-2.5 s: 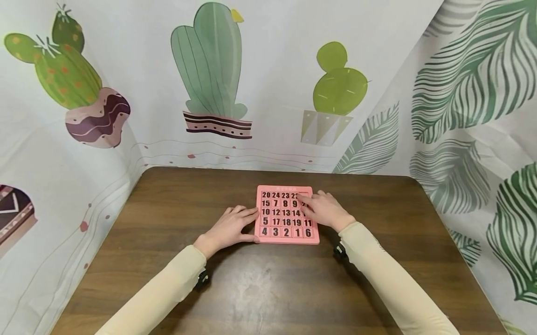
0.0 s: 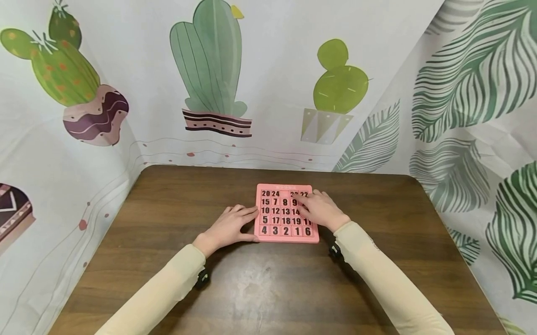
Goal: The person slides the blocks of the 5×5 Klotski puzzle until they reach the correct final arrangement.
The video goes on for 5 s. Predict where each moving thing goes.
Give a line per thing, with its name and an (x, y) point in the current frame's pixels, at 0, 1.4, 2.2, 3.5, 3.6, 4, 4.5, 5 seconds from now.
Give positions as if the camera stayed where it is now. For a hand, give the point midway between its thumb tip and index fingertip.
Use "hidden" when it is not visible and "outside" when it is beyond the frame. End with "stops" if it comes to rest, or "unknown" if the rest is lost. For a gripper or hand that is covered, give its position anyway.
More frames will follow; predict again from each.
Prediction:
right hand: (296, 201) (288, 201) (272, 203) (275, 203) (275, 205) (269, 214) (267, 208) (272, 215)

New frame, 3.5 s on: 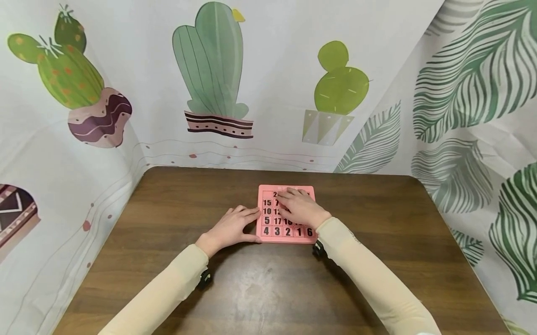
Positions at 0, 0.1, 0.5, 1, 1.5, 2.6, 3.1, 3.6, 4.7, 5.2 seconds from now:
right hand: (277, 204) (276, 206) (271, 215) (269, 209) (273, 216) (273, 212) (276, 230) (276, 229) (272, 222) (275, 240)

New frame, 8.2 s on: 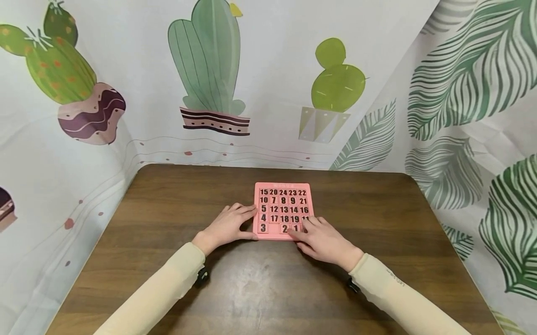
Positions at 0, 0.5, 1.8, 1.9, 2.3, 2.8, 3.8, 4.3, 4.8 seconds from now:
right hand: (294, 240) (285, 240) (300, 239) (298, 239) (293, 240) (305, 237) (306, 237) (307, 229) (311, 233)

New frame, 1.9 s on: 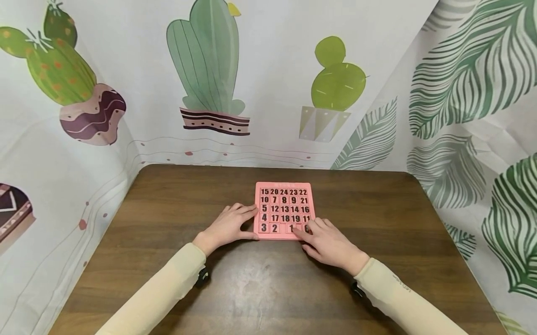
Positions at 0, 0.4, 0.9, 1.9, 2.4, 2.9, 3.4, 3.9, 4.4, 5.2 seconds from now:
right hand: (299, 239) (294, 239) (306, 236) (307, 236) (308, 229) (312, 233) (312, 237) (312, 220) stops

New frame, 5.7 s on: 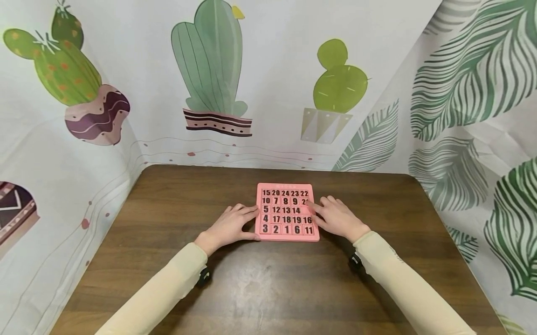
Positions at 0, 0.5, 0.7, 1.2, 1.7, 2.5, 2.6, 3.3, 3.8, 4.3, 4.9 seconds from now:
right hand: (311, 211) (311, 218) (311, 220) (311, 221) (309, 205) (309, 212) (310, 212) (299, 204) (306, 204) (308, 203) (290, 201)

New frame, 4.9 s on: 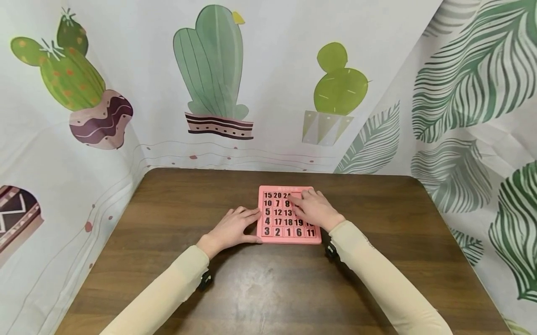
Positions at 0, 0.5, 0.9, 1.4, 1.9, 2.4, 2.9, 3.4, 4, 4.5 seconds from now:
right hand: (292, 203) (298, 204) (300, 204) (282, 204) (288, 204) (289, 203) (273, 203) (281, 203) (271, 210) (272, 203)

